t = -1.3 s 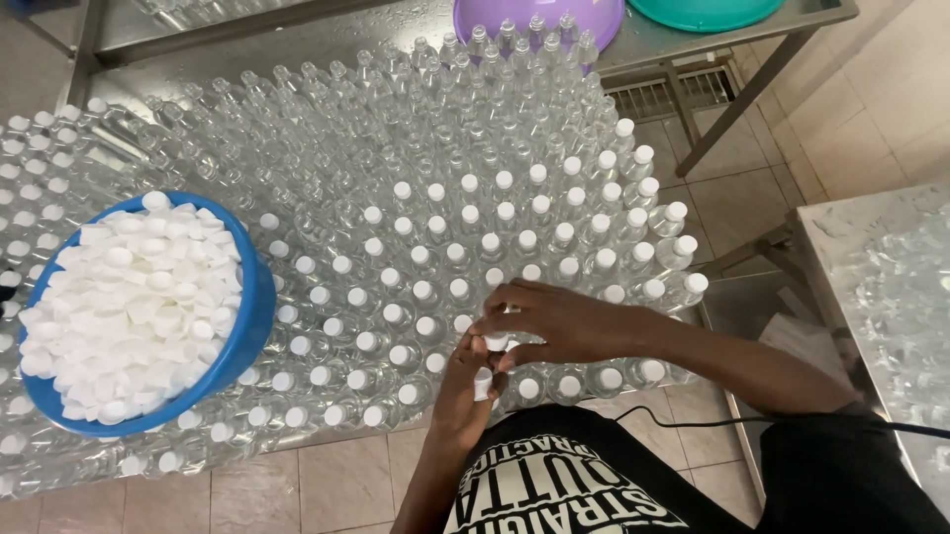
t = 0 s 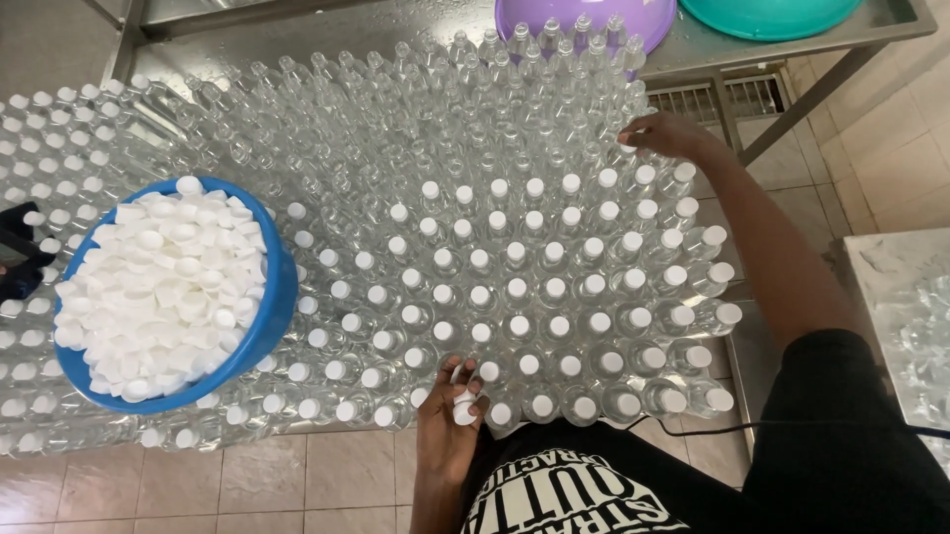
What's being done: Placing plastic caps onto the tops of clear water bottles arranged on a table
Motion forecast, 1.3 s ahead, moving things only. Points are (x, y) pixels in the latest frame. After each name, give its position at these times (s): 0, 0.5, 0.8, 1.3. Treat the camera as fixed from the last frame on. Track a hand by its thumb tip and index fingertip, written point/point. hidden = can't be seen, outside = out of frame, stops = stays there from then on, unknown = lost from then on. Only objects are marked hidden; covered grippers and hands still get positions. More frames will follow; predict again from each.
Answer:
white bottle cap: (628, 145) (629, 149) (626, 150) (623, 164)
handful of white bottle caps: (465, 408) (469, 397) (478, 394) (493, 399)
left hand: (465, 389)/(456, 362) (466, 370)/(462, 358) (466, 366)/(479, 348) (495, 373)/(488, 332)
right hand: (620, 136)/(622, 138) (624, 140)/(621, 139) (625, 141)/(623, 140) (555, 313)/(535, 287)

